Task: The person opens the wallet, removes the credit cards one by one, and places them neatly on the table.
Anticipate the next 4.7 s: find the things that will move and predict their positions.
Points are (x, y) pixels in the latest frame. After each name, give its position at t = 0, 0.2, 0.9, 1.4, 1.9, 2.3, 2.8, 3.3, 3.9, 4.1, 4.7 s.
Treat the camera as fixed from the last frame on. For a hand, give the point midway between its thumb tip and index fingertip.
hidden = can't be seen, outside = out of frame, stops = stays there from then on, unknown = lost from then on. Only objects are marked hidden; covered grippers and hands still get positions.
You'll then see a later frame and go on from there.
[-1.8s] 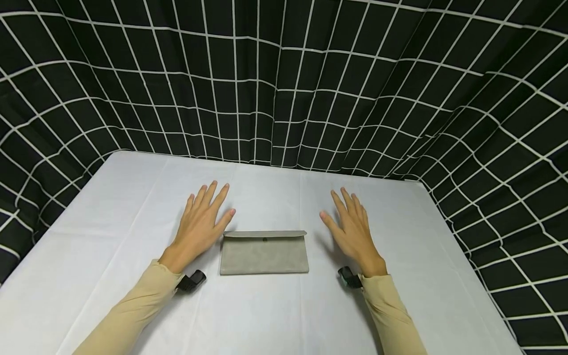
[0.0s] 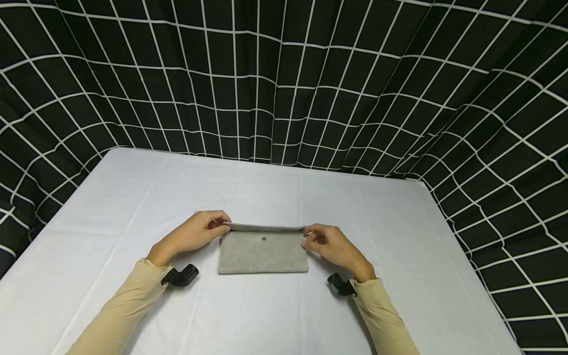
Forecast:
gray trifold wallet: (264, 249) (264, 247) (260, 243) (260, 244) (262, 244) (263, 246) (260, 265) stops
left hand: (235, 228) (235, 226) (232, 218) (227, 224) (230, 230) (232, 231) (232, 236) (234, 238) (231, 245) (230, 251) (228, 264)
right hand: (308, 240) (308, 240) (306, 236) (307, 236) (312, 243) (310, 258) (308, 282) (308, 281) (301, 257) (295, 251) (280, 249)

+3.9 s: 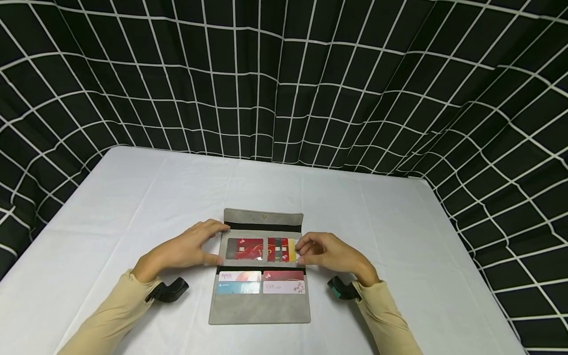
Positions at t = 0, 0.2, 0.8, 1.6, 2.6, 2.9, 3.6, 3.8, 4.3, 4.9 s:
red VIP card with gold lettering: (256, 248) (256, 248) (256, 248) (256, 249) (257, 249) (256, 249) (258, 249) (258, 249) (267, 249) (273, 249)
left hand: (232, 245) (231, 251) (230, 264) (228, 269) stops
right hand: (303, 257) (297, 251) (281, 249) (275, 252) (274, 251) (274, 253) (276, 252) (277, 252) (284, 251) (288, 251)

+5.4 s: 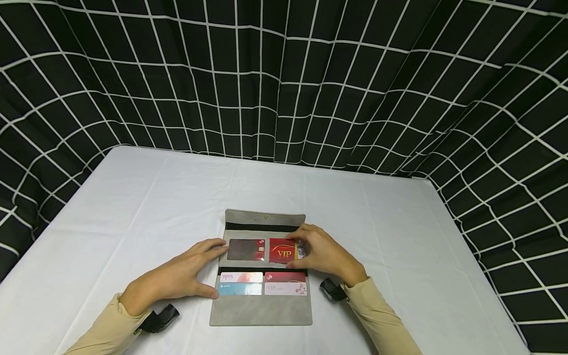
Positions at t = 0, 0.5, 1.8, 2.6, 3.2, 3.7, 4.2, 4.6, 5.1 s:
red VIP card with gold lettering: (277, 250) (279, 250) (310, 229) (332, 208) (333, 201) stops
right hand: (291, 252) (288, 248) (322, 226) (344, 201) (345, 194) (346, 191) (347, 193) stops

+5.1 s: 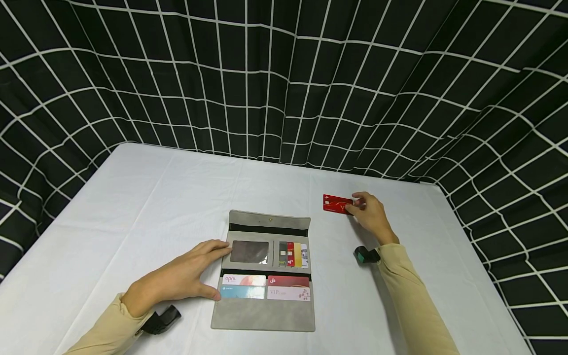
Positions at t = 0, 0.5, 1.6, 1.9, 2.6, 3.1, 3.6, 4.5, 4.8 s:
right hand: (356, 200) (353, 205) (336, 219) (330, 223) (310, 234) (300, 243) (290, 252) (287, 258) (288, 259)

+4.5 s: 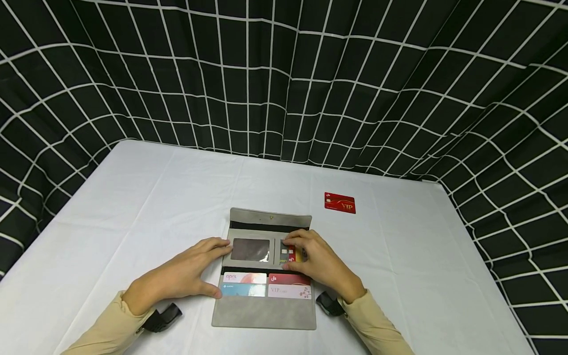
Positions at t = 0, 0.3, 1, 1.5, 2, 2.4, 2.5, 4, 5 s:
black VIP card with white lettering: (284, 252) (284, 253) (285, 253) (287, 252) (287, 252) (288, 252) (288, 252) (296, 253) (311, 240)
right hand: (288, 256) (289, 257) (292, 257) (298, 255) (298, 254) (301, 255) (301, 255) (304, 251) (324, 240)

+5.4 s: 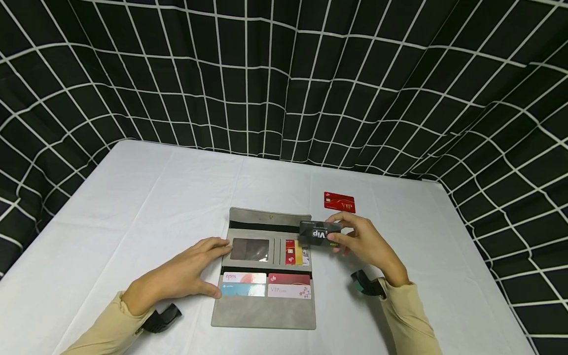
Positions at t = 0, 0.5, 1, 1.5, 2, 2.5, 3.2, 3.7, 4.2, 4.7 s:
black VIP card with white lettering: (319, 233) (332, 224) (338, 219) stops
right hand: (332, 233) (343, 224) (351, 217) (356, 217) (358, 220) (359, 218) (360, 218) (357, 223) stops

